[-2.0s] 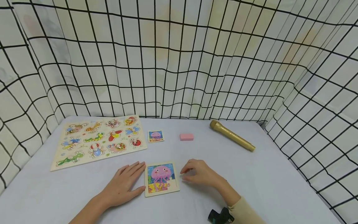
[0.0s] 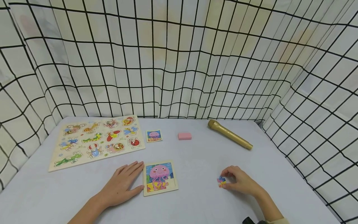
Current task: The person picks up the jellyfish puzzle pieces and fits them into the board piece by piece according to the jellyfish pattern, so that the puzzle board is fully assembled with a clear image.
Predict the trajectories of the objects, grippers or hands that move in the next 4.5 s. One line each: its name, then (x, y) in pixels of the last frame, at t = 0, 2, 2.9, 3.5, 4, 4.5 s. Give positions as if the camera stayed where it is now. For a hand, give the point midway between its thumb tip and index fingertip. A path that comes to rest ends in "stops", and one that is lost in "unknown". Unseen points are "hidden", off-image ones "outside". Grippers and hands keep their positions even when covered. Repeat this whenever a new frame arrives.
blue and yellow jellyfish puzzle piece: (222, 182) (180, 173) (171, 180) stops
right hand: (215, 180) (173, 169) (164, 175) (162, 178) stops

